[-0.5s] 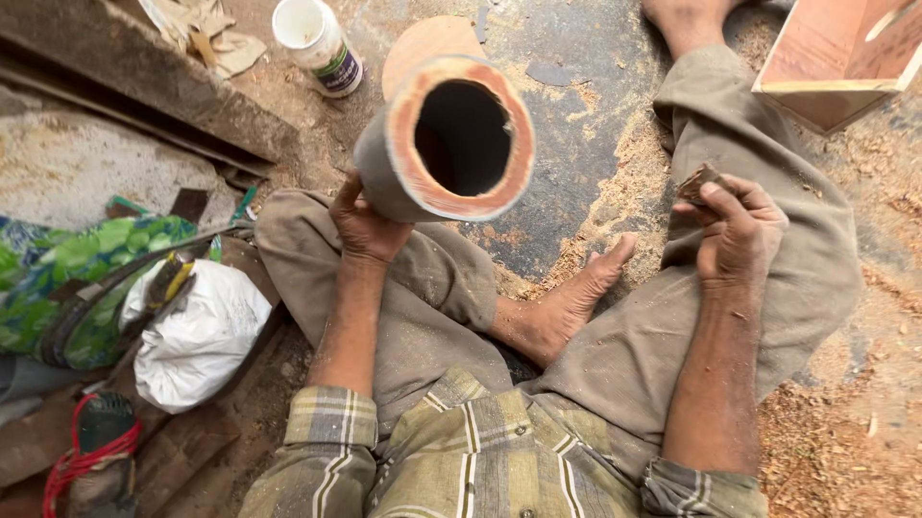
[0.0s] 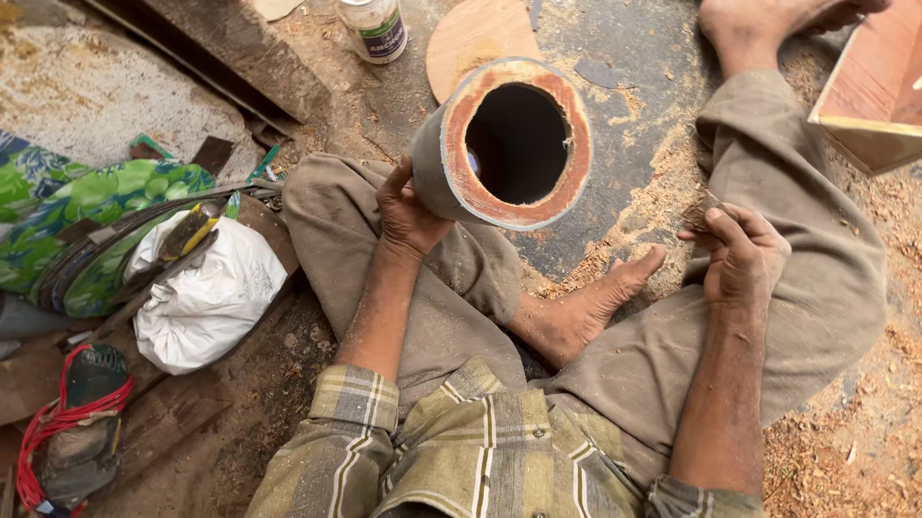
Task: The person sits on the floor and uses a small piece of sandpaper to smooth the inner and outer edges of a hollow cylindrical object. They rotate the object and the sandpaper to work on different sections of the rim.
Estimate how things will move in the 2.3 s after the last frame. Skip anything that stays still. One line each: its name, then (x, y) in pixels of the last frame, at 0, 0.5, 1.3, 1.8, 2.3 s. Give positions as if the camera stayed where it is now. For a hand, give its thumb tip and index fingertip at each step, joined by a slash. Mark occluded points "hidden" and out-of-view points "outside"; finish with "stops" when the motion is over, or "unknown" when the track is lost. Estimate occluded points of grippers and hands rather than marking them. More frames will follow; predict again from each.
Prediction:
gray hollow cylinder with wooden rim: (500, 145) (515, 150) (518, 154) (514, 154) (515, 140)
small brown piece of sandpaper: (699, 213) (548, 285) (604, 265) (669, 133) (581, 287)
left hand: (403, 157)/(444, 141) (422, 152)/(463, 143) (421, 153)/(459, 145) (417, 153)/(459, 148) (416, 147)/(448, 137)
right hand: (714, 213)/(719, 199) (595, 262)/(562, 173) (625, 248)/(628, 157) (669, 137)/(681, 116) (586, 286)/(574, 271)

